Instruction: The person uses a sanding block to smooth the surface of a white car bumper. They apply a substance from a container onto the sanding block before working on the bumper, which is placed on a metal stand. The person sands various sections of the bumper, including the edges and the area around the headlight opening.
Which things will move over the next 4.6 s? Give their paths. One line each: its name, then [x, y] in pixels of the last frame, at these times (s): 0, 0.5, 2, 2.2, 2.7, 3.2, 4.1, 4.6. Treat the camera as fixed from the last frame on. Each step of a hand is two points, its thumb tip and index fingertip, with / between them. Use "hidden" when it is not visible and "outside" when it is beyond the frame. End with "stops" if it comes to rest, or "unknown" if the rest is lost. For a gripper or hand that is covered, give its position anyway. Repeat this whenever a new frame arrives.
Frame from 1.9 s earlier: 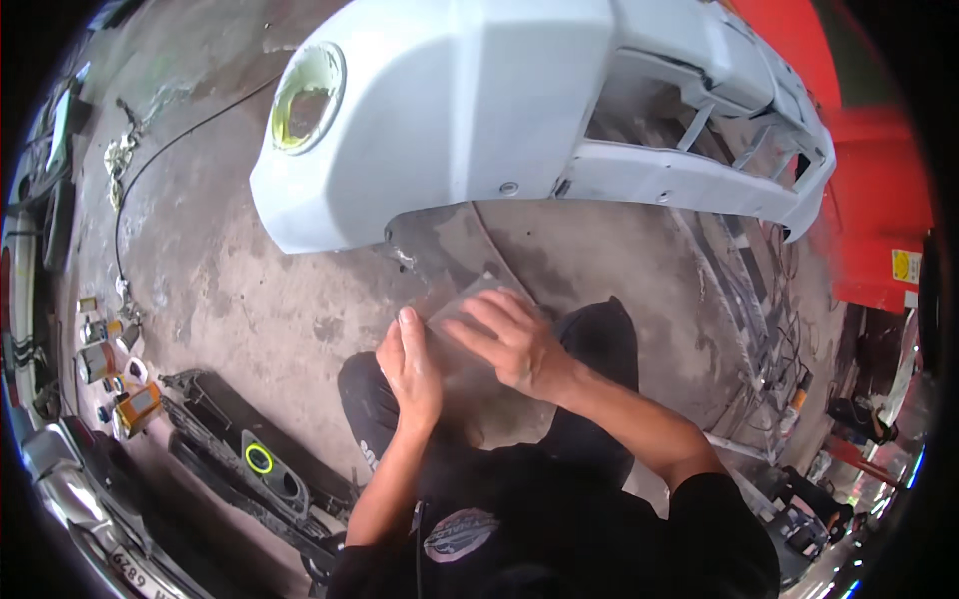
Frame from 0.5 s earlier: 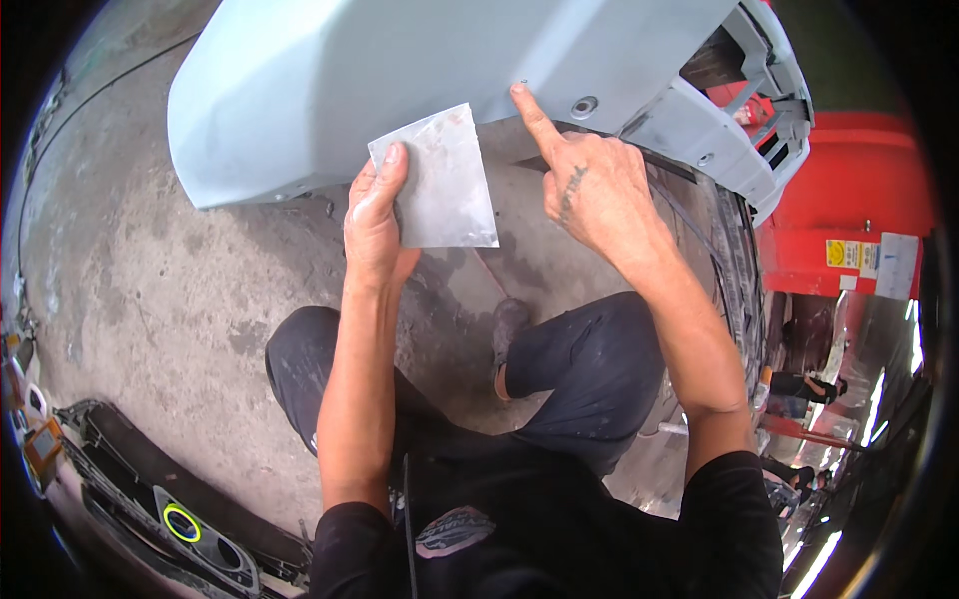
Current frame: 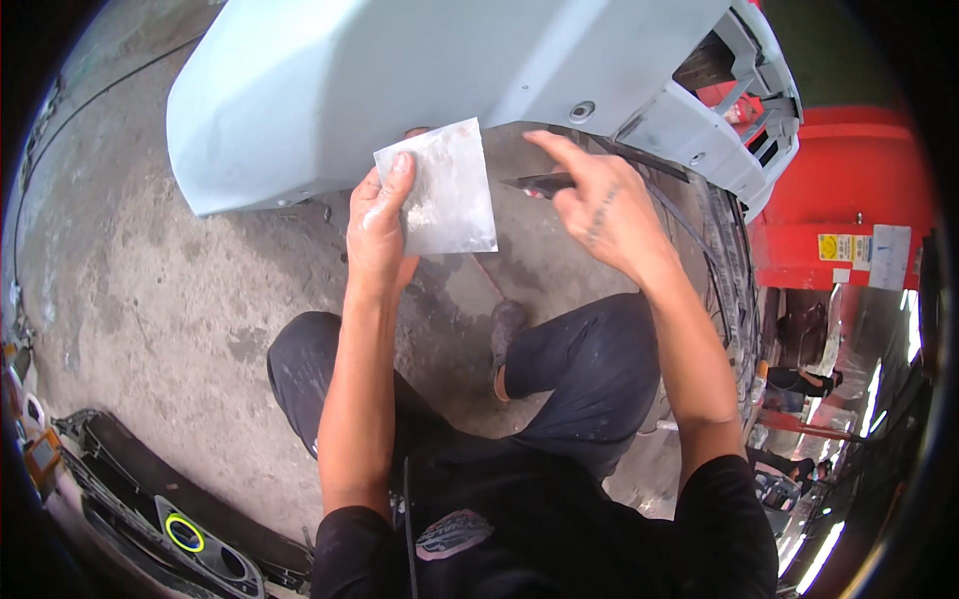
square metal putty spreader: [441, 189] [466, 244] [440, 221] [452, 255] [467, 245] [462, 262] [480, 219] [484, 188]
square metal putty spreader: [542, 184] [539, 242] [522, 280] [505, 267] [513, 273] [538, 271] hidden hidden
left hand: [403, 154]/[429, 145] [439, 218]/[447, 207] [417, 217]/[424, 248] [439, 230]/[445, 225] [438, 224]/[449, 256] [446, 231]/[449, 224] [471, 181]/[471, 172] [466, 145]/[476, 110]
right hand: [574, 194]/[541, 141] [556, 282]/[518, 248] [540, 309]/[511, 281] [522, 317]/[488, 284] [502, 319]/[478, 285] [530, 318]/[515, 277] [594, 235]/[611, 163] [590, 187]/[604, 119]

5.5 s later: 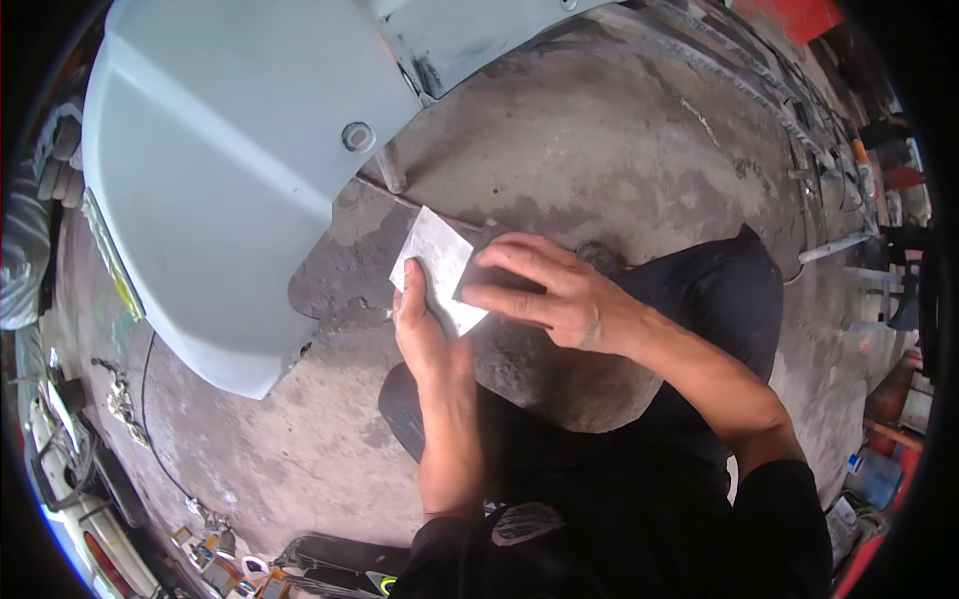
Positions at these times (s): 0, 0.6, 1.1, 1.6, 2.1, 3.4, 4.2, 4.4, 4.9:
square metal putty spreader: [441, 271] [435, 275] [448, 290] [429, 286] [430, 302] [434, 289] [432, 300] [399, 300] [418, 304]
square metal putty spreader: [482, 270] [518, 279] [530, 271] [523, 288] [516, 271] [514, 285] [495, 265] [527, 293] [493, 260]
left hand: [405, 265]/[425, 244] [387, 281]/[417, 272] [405, 281]/[417, 263] [378, 299]/[409, 293] [393, 306]/[398, 285] [382, 297]/[421, 290] [390, 294]/[414, 278] [354, 311]/[384, 292] [386, 303]/[400, 281]
right hand: [520, 306]/[473, 298] [536, 318]/[495, 304] [551, 300]/[496, 280] [551, 317]/[508, 309] [553, 288]/[485, 276] [545, 322]/[491, 316] [539, 294]/[473, 295] [564, 304]/[509, 308] [547, 265]/[484, 265]

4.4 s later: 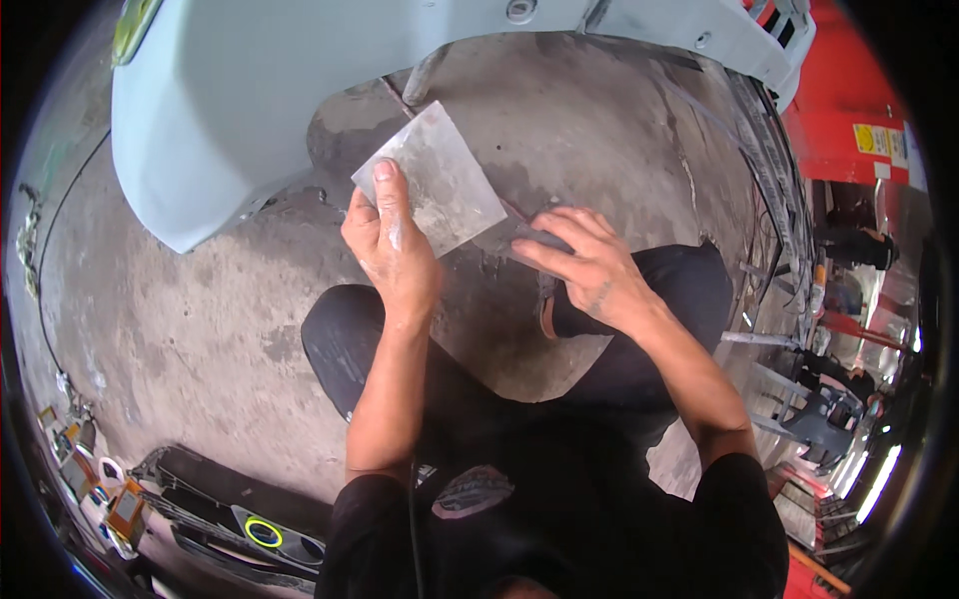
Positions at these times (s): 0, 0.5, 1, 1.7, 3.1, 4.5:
square metal putty spreader: [430, 180] [446, 194] [419, 185] [464, 188] [438, 199] [396, 186]
square metal putty spreader: [539, 237] [538, 188] [515, 231] [524, 188] [547, 166] [520, 195]
left hand: [378, 168]/[413, 166] [418, 175]/[432, 164] [370, 172]/[397, 165] [422, 164]/[442, 151] [415, 180]/[426, 172] [358, 171]/[385, 169]
right hand: [566, 263]/[520, 243] [580, 217]/[537, 185] [545, 252]/[509, 232] [571, 242]/[531, 207] [583, 204]/[533, 172] [559, 246]/[508, 216]

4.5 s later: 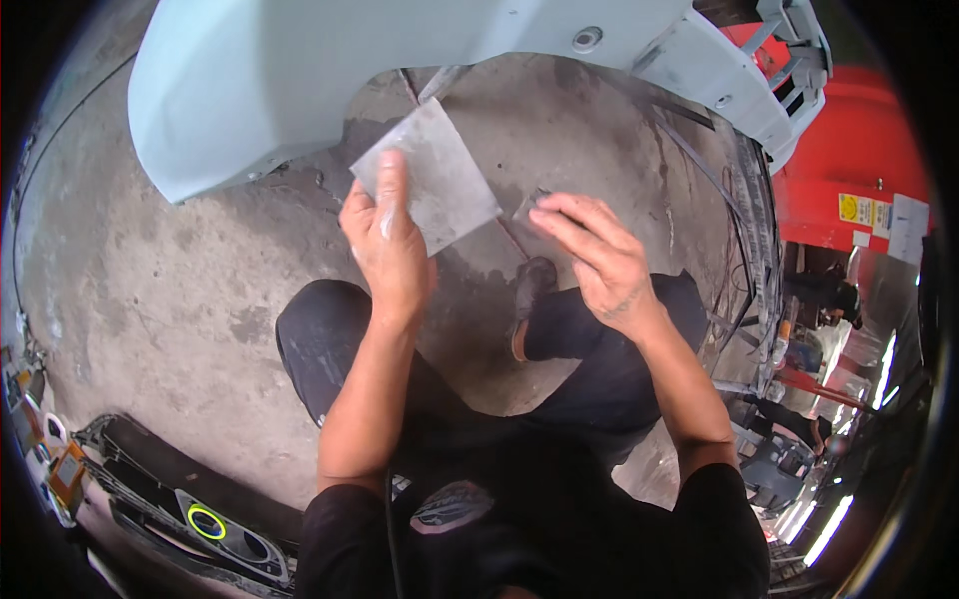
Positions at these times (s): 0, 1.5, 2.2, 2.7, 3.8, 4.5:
square metal putty spreader: [426, 177] [411, 142] [413, 109] stops
square metal putty spreader: [539, 211] [583, 190] [614, 0] [601, 1] stops
left hand: [393, 153]/[415, 158] [381, 123]/[386, 103] [376, 98]/[396, 66] [380, 95]/[397, 64] stops
right hand: [565, 265]/[528, 228] [646, 183]/[587, 151] [605, 78]/[580, 35] [595, 69]/[575, 30] [596, 70]/[576, 31] [601, 60]/[579, 28]

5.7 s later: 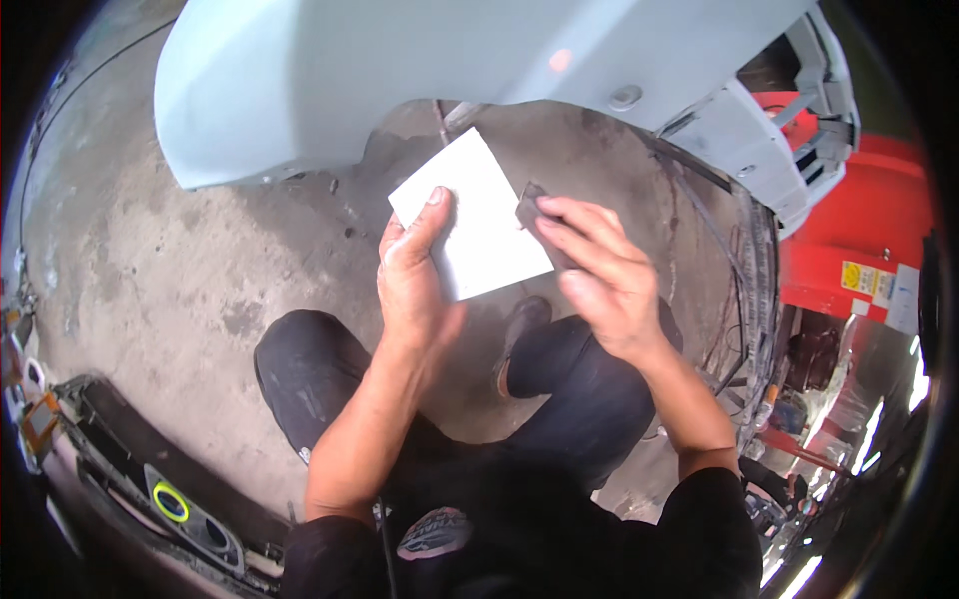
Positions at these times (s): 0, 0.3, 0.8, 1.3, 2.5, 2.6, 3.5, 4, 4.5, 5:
square metal putty spreader: [472, 214] [460, 248] hidden hidden [222, 287] [246, 272] [179, 350] [238, 209] [234, 197] [234, 185]
square metal putty spreader: [539, 213] [635, 226] hidden hidden [89, 73] [103, 69] [91, 73] [149, 89] [156, 65] [170, 84]
left hand: [436, 193]/[441, 179] [427, 212]/[424, 194] unknown
right hand: [576, 280]/[557, 232] [659, 309]/[631, 248] unknown

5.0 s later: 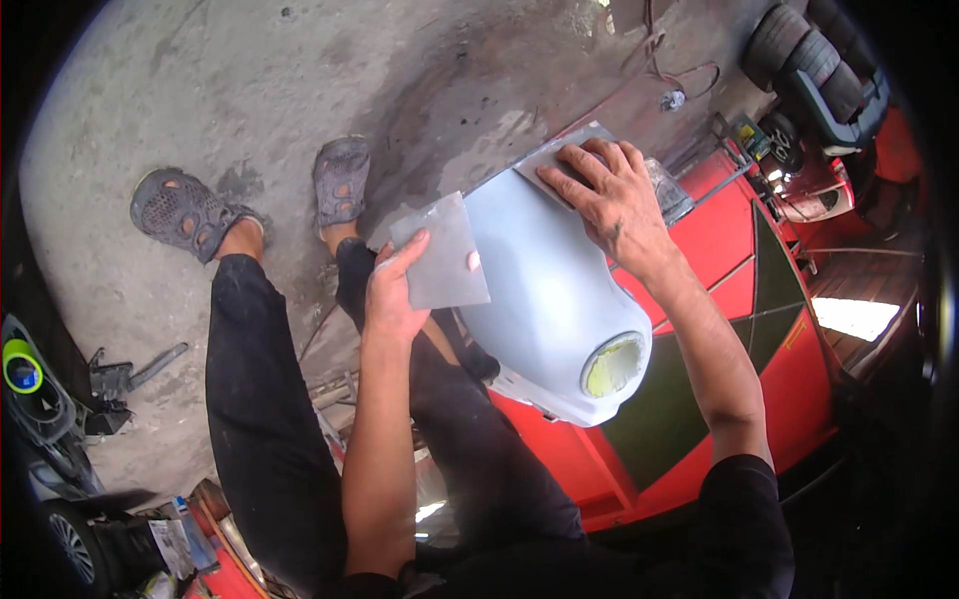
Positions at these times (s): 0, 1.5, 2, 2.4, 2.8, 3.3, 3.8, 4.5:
square metal putty spreader: [441, 253] [440, 252] [442, 251] [442, 250] [442, 250] [440, 251] [438, 250] [448, 284]
square metal putty spreader: [569, 165] [571, 162] [557, 172] [551, 174] [551, 176] [552, 175] [604, 199] [556, 282]
left hand: [418, 235]/[428, 219] [423, 232]/[431, 216] [427, 234]/[437, 215] [427, 230]/[437, 213] [427, 232]/[434, 215] [425, 230]/[437, 214] [419, 232]/[428, 216] [437, 260]/[445, 230]
right hand: [576, 200]/[554, 169] [581, 198]/[556, 170] [566, 216]/[537, 181] [557, 215]/[530, 179] [561, 220]/[532, 183] [563, 222]/[533, 184] [610, 238]/[581, 203] [573, 343]/[538, 328]

